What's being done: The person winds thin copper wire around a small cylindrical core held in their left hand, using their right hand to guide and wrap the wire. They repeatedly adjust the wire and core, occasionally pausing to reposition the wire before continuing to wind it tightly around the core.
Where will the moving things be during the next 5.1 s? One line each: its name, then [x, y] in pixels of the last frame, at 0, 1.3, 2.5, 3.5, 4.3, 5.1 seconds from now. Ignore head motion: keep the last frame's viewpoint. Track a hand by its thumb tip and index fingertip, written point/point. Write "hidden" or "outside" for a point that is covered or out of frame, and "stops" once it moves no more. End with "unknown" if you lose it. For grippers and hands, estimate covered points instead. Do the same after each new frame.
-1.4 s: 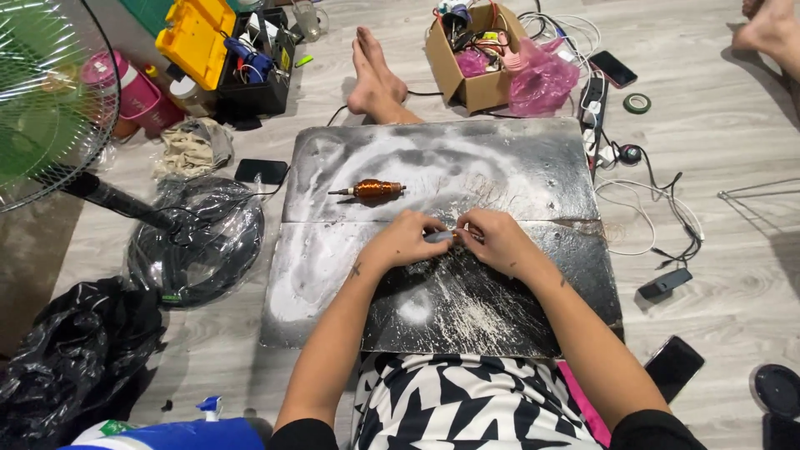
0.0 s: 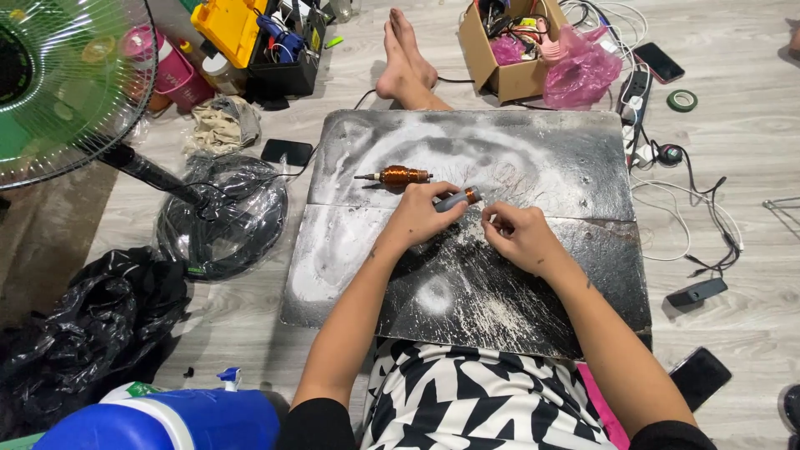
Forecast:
gray plastic tube with copper coil: [450, 202] [454, 221] [452, 224] [447, 218] [444, 220] [438, 220]
left hand: [462, 206]/[459, 196] [463, 228]/[458, 224] [454, 223]/[455, 233] [451, 215]/[451, 225] [454, 216]/[450, 228] [455, 202]/[457, 225]
right hand: [487, 225]/[486, 223] [482, 234]/[483, 232] [483, 236]/[475, 231] [479, 237]/[477, 234] [479, 241]/[473, 240] [487, 222]/[483, 218]

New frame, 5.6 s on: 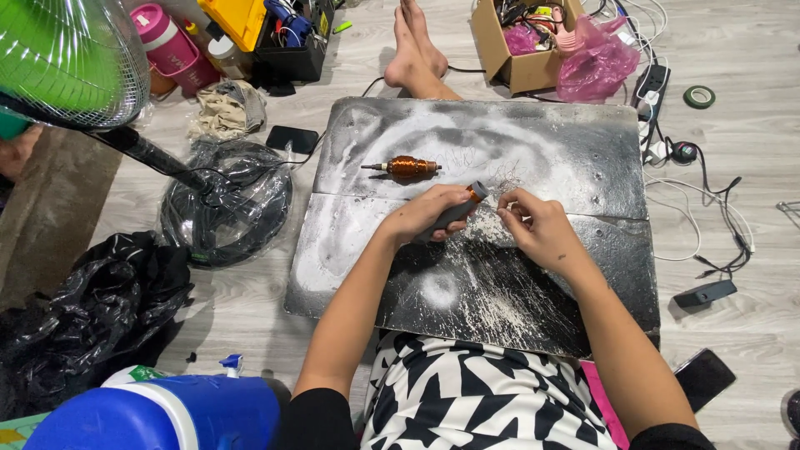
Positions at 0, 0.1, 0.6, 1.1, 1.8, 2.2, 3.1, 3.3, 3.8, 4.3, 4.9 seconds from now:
gray plastic tube with copper coil: [452, 211] [453, 210] [455, 207] [454, 210] [463, 208] [464, 252] [465, 208] [454, 201] [426, 192] [414, 186] [415, 185]
thin copper wire strand: [502, 206] [503, 207] [503, 206] [501, 207] [501, 208] [494, 227] [495, 211] [500, 201] [494, 189] [501, 184] [506, 188]
left hand: [467, 193]/[471, 210] [469, 195]/[475, 207] [468, 191]/[478, 198] [469, 187]/[471, 206] [478, 214]/[473, 215] [474, 256]/[475, 260] [487, 207]/[471, 224] [481, 194]/[471, 213] [443, 167]/[449, 178] [408, 144]/[418, 158] [411, 142]/[423, 154]
right hand: [503, 213]/[499, 209] [503, 214]/[499, 210] [505, 211]/[500, 208] [502, 215]/[498, 211] [504, 218]/[498, 215] [498, 229]/[491, 228] [502, 223]/[494, 222] [524, 197]/[502, 197] [506, 220]/[497, 187] [549, 214]/[526, 176] [570, 204]/[546, 180]

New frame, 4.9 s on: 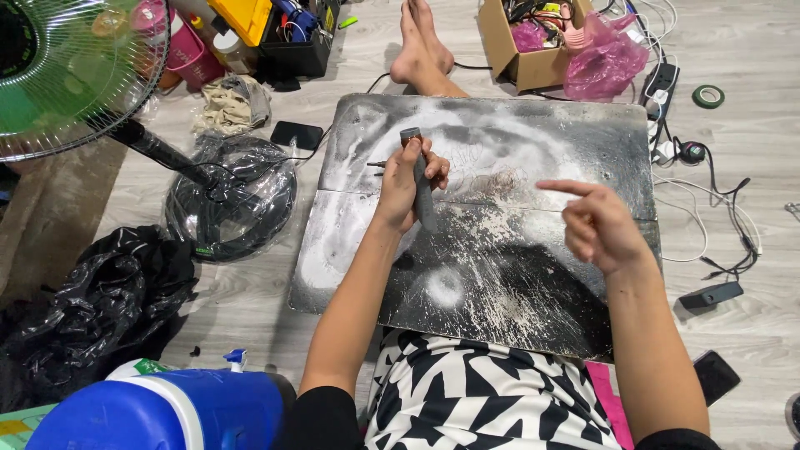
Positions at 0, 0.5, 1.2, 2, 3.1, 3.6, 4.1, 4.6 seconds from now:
gray plastic tube with copper coil: [420, 181] [426, 184] [441, 192] [441, 193] [450, 200] stops
thin copper wire strand: [512, 185] [511, 206] [502, 201] [525, 186] [500, 200] [503, 203] [514, 195] [512, 196]
left hand: [416, 138]/[428, 150] [429, 144]/[439, 159] [459, 160]/[462, 175] [457, 159]/[457, 176] [469, 163]/[471, 181] [473, 168]/[475, 185] [465, 163]/[467, 181] [462, 162]/[465, 181]
right hand: [578, 202]/[554, 177] [531, 227]/[516, 225] [517, 200]/[511, 196] [533, 182]/[536, 179] [506, 212]/[496, 197] [506, 214]/[506, 197] [522, 200]/[522, 187] [517, 202]/[514, 194]

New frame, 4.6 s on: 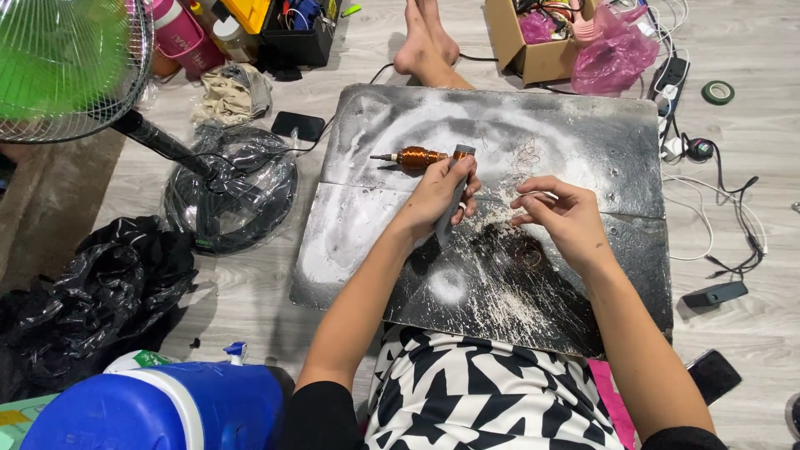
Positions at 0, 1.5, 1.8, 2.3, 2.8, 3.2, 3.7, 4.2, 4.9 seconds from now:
gray plastic tube with copper coil: [452, 195] [434, 177] [432, 176] [427, 170] [431, 182] [439, 168] [456, 222] [442, 220] [479, 181]
left hand: [470, 156]/[472, 175] [445, 138]/[450, 156] [442, 137]/[449, 153] [432, 127]/[438, 143] [446, 142]/[450, 161] [462, 165]/[463, 155] [456, 227]/[469, 213] [466, 237]/[468, 227] [504, 190]/[500, 182]
right hand: [526, 197]/[522, 189] [615, 283]/[605, 272] [619, 280]/[613, 269] [664, 282]/[651, 258] [643, 274]/[636, 265] [646, 276]/[639, 267] [686, 265]/[679, 259] [694, 267]/[677, 259] [649, 221]/[656, 196]

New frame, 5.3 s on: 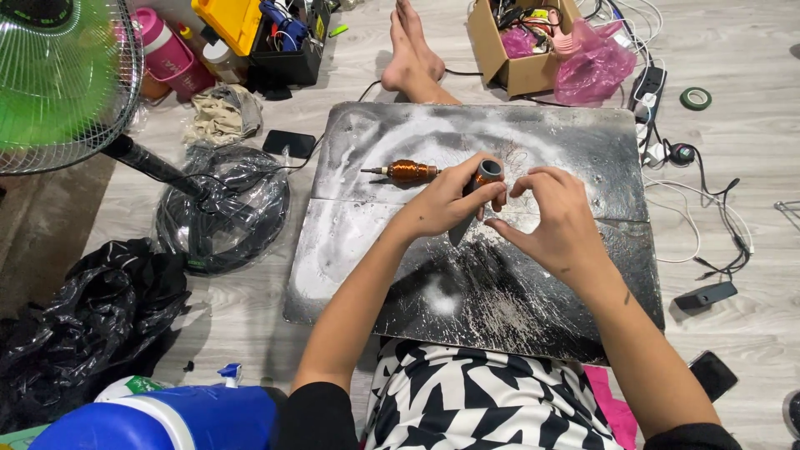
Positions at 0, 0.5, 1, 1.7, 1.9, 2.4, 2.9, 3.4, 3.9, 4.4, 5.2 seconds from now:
gray plastic tube with copper coil: [474, 198] [465, 203] [460, 205] [460, 205] [460, 202] [458, 194] [459, 192] [459, 193] [459, 196] [456, 198] [456, 204]
thin copper wire strand: [506, 204] [505, 195] [503, 191] [498, 195] [497, 196] [496, 194] [494, 193] [493, 199] [497, 200] [503, 199] [509, 197]
left hand: [499, 184]/[508, 177] [491, 181]/[496, 183] [481, 175]/[484, 178] [486, 186]/[492, 181] [486, 187]/[491, 180] [485, 184]/[489, 175] stops
right hand: [496, 220]/[513, 192] [509, 207]/[507, 188] [507, 197]/[507, 181] [494, 203]/[503, 179] [497, 204]/[505, 184] [500, 202]/[500, 181] [496, 207]/[496, 183] [498, 207]/[493, 197] [504, 200]/[502, 201] [515, 196]/[513, 197] [537, 185]/[517, 195]

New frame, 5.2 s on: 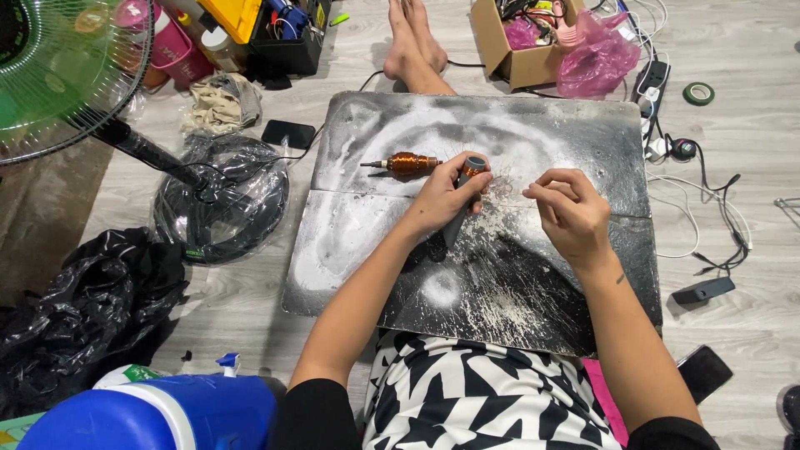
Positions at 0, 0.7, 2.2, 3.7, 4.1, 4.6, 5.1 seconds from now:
right hand: [544, 181]/[524, 191] [511, 196]/[510, 196] [507, 205]/[505, 203] [510, 204]/[513, 203] [525, 197]/[515, 203] [521, 196]/[511, 201] [519, 196]/[513, 197]

